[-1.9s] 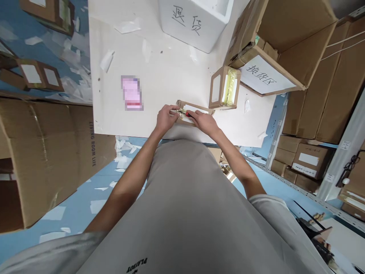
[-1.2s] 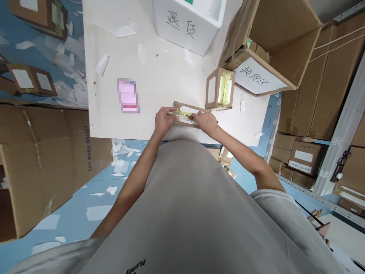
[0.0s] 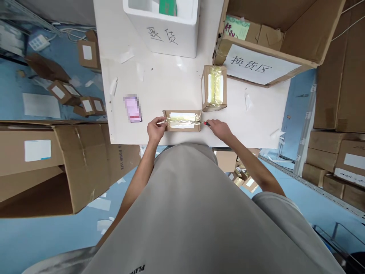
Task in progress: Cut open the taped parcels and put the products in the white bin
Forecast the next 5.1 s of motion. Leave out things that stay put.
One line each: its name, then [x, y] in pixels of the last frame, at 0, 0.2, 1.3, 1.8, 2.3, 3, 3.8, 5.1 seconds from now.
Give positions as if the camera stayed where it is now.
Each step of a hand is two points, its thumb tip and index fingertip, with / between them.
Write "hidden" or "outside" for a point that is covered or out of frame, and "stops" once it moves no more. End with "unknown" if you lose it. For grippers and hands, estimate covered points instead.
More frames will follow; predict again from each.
small taped cardboard parcel: [183, 120] [181, 120] [166, 120] [166, 120] [168, 120] [178, 116] [186, 114] [185, 113]
red and black utility knife: [208, 123] [208, 123] [190, 118] [189, 116] [192, 125] [196, 113] [175, 131] [197, 122]
left hand: [166, 123]/[166, 119] [164, 123]/[158, 119] [185, 121]/[184, 108] [187, 120]/[185, 107] [186, 119]/[185, 107] [162, 119]/[161, 118] [171, 119]/[170, 118] [180, 118]/[175, 104]
right hand: [210, 125]/[208, 124] [208, 125]/[204, 123] [188, 119]/[188, 113] [186, 118]/[190, 112] [194, 130]/[193, 127] [193, 115]/[192, 112] [176, 135]/[176, 127] [196, 122]/[195, 121]

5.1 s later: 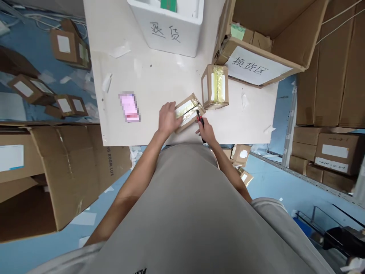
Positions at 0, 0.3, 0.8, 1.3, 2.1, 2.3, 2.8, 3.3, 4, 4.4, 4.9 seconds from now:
small taped cardboard parcel: [188, 111] [182, 112] [196, 111] [185, 116] [174, 121] [170, 123] [185, 123] stops
red and black utility knife: [200, 119] [215, 124] [219, 122] [206, 122] [199, 124] [194, 124] [204, 124] [172, 130] [170, 135] [176, 131] [183, 127]
left hand: [183, 116]/[177, 103] [206, 114]/[193, 92] [191, 129]/[183, 95] [198, 119]/[191, 101] [163, 125]/[156, 108] [153, 129]/[150, 113] [170, 119]/[168, 114] [169, 117]/[169, 115] [169, 120]/[170, 118] [169, 120]/[170, 118] [171, 127]/[170, 121]
right hand: [199, 120]/[197, 119] [214, 122]/[212, 121] [220, 115]/[216, 117] [204, 119]/[201, 119] [196, 117]/[194, 118] [191, 117]/[189, 119] [200, 125]/[202, 121] [171, 131]/[175, 126] [173, 139]/[174, 137] unknown

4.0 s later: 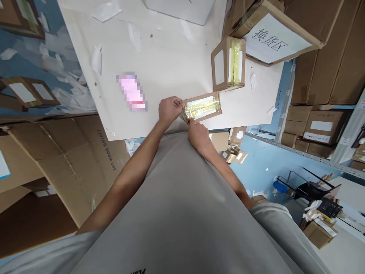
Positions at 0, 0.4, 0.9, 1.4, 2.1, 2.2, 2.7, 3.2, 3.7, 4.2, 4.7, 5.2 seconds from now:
small taped cardboard parcel: [201, 107] [203, 107] [202, 108] [200, 106] [202, 109] [203, 110] [206, 111] [194, 111] [206, 105] [212, 105] stops
red and black utility knife: [188, 121] [195, 117] [203, 112] [197, 110] [233, 105] [234, 106] [237, 111] [229, 110] [236, 100] [233, 102] [210, 116] [205, 118]
left hand: [182, 105]/[182, 102] [182, 105]/[182, 102] [188, 113]/[185, 106] [188, 116]/[183, 107] [187, 114]/[185, 106] [187, 114]/[186, 106] [190, 113]/[189, 106] [177, 111]/[174, 103] [186, 112]/[183, 105] [196, 101]/[198, 97] [204, 100]/[201, 100] [199, 100]/[200, 100]

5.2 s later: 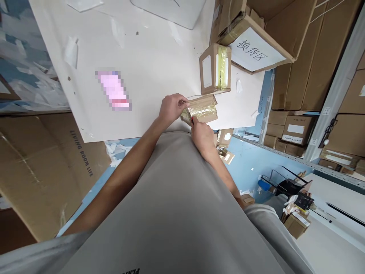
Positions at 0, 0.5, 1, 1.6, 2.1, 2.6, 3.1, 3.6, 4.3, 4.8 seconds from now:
small taped cardboard parcel: [200, 110] [200, 104] [198, 108] [195, 108] [194, 108] [196, 109] [192, 109] [197, 106] [186, 109] [186, 106]
red and black utility knife: [192, 120] [202, 130] [214, 110] [211, 110] [212, 111] [224, 110] [222, 114] stops
left hand: [187, 103]/[188, 102] [185, 100]/[186, 97] [184, 106]/[183, 97] [181, 109]/[181, 104] [183, 115]/[180, 105] [187, 114]/[181, 106] [174, 113]/[172, 114] [179, 103]/[176, 105] [171, 113]/[167, 113] [171, 111]/[170, 109]
right hand: [191, 126]/[192, 119] [202, 134]/[200, 125] [208, 109]/[210, 105] [205, 110]/[207, 105] [206, 111]/[207, 106] [222, 111]/[218, 108] [206, 104]/[211, 93] [217, 103]/[215, 96] [201, 113]/[200, 102] [203, 110]/[198, 101]

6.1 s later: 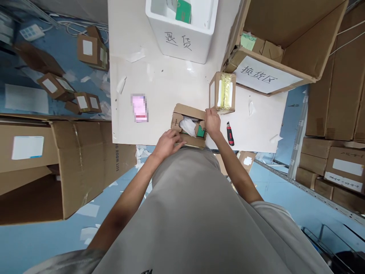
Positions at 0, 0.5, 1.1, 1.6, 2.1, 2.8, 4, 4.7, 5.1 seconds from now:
green product box: [200, 132] [200, 132] [200, 132] [200, 132] [200, 132] [197, 130] [197, 117] [197, 113] [199, 105]
translucent plastic packing cushion: [188, 126] [188, 126] [188, 126] [193, 120] [195, 119] [192, 119] hidden hidden hidden
left hand: [184, 142]/[180, 143] [186, 138]/[189, 138] [178, 133]/[179, 122] [185, 126]/[189, 125] [188, 117]/[191, 115] [188, 125]/[190, 125] [193, 127]/[187, 115] [193, 126]/[189, 115] [190, 121]/[186, 113]
right hand: [208, 113]/[205, 113] [196, 133]/[194, 126] [203, 139]/[201, 122] [203, 139]/[200, 123] [202, 139]/[201, 122] [203, 139]/[200, 125] [204, 106]/[209, 99] [214, 90]/[219, 79] [213, 83]/[219, 77]

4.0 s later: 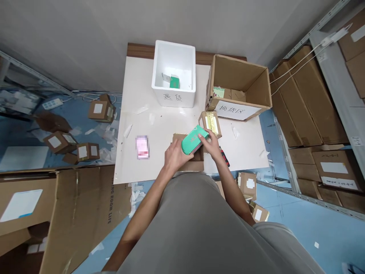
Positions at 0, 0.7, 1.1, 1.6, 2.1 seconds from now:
green product box: [194, 140] [194, 136] [196, 133] [192, 129] [195, 131]
left hand: [191, 153]/[185, 144] [191, 151]/[187, 144] [188, 147]/[184, 142] stops
right hand: [198, 135]/[200, 130] [202, 123]/[204, 116] [201, 119]/[204, 115] [192, 123]/[203, 109] [196, 124]/[203, 110]

